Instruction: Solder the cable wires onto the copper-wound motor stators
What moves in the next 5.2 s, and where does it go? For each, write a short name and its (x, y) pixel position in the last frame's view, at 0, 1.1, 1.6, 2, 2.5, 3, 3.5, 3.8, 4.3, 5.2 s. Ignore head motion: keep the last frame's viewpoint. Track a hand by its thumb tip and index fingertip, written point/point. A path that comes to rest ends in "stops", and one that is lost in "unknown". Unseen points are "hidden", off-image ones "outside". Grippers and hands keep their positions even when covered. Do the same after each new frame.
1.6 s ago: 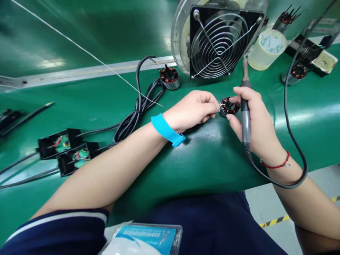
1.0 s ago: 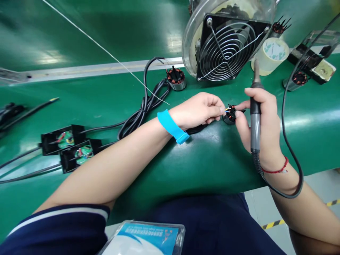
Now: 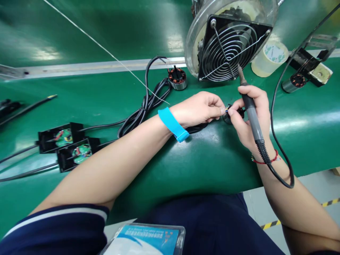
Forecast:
soldering iron: (251, 110) (270, 122) (275, 157) (268, 161) (265, 159) (271, 154) (253, 114) (247, 115) (246, 114) (267, 111)
black cable with control box: (198, 128) (192, 134) (192, 136) hidden hidden hidden hidden (195, 135) (197, 132) (162, 130)
left hand: (223, 112)/(223, 115) (225, 113)/(222, 117) (222, 116)/(221, 120) (222, 114)/(221, 121) (222, 113)/(220, 121) (221, 113)/(220, 121) (221, 114)/(222, 120) (222, 114)/(222, 120) (222, 110)/(221, 115) (209, 88)/(210, 93)
right hand: (231, 110)/(238, 91) (249, 121)/(258, 97) (252, 145)/(258, 133) (244, 150)/(248, 138) (243, 148)/(247, 137) (248, 144)/(257, 128) (237, 125)/(236, 102) (236, 119)/(231, 105) (230, 120)/(228, 102) (245, 112)/(256, 94)

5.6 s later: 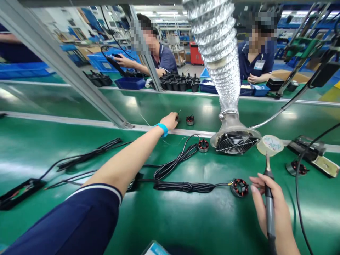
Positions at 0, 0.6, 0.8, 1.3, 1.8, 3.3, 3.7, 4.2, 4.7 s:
soldering iron: (269, 195) (265, 192) (268, 195) outside outside (250, 192) (257, 191) (248, 191) (254, 190)
black cable with control box: (183, 187) (183, 187) (183, 187) (183, 187) (183, 187) (172, 186) (170, 187) (165, 187) (158, 186)
copper-wound motor stator: (176, 118) hidden hidden hidden (271, 171) (268, 169) stops
copper-wound motor stator: (190, 120) (187, 120) (185, 120) (269, 185) (285, 179) stops
left hand: (180, 122)/(180, 118) (184, 125)/(186, 122) (183, 121)/(183, 121) (249, 178)/(256, 181) (258, 178)/(262, 171) (228, 189)/(225, 191) (228, 183)/(225, 188) (228, 182)/(228, 187) (229, 184)/(230, 190)
right hand: (251, 188)/(255, 177) (251, 191)/(251, 179) (256, 190)/(256, 178) outside (329, 206)/outside (232, 192)/(236, 173) (238, 190)/(242, 174) (237, 193)/(236, 177) (237, 192)/(243, 173)

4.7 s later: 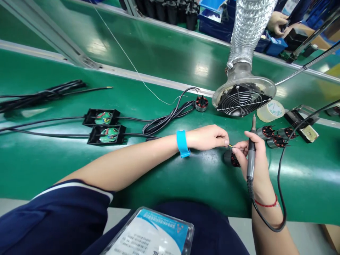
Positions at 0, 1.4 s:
copper-wound motor stator: (233, 159) (227, 155)
left hand: (227, 144)/(226, 149) (227, 152)/(222, 158)

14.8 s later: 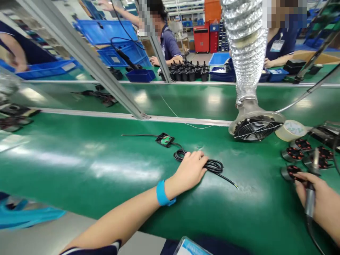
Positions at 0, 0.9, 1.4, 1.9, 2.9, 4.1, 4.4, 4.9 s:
soldering iron: hidden (265, 176) (264, 181) (263, 179) (267, 183) (285, 187) stops
copper-wound motor stator: hidden (253, 173) (255, 175) (255, 173) (257, 175) (267, 172) stops
black cable with control box: (205, 163) (212, 172) (212, 172) (212, 172) (212, 172) (209, 158) (210, 159) (212, 161)
thin solder wire: (183, 122) (200, 141) (208, 138) (212, 140) (203, 145) (212, 144) (213, 146) (213, 147)
left hand: (204, 168)/(207, 161) (247, 164)/(237, 166) (252, 167)/(245, 169) (256, 164)/(247, 165) (244, 168)/(240, 171) (250, 183)/(245, 181) (252, 176)/(246, 184) (258, 184)/(249, 195)

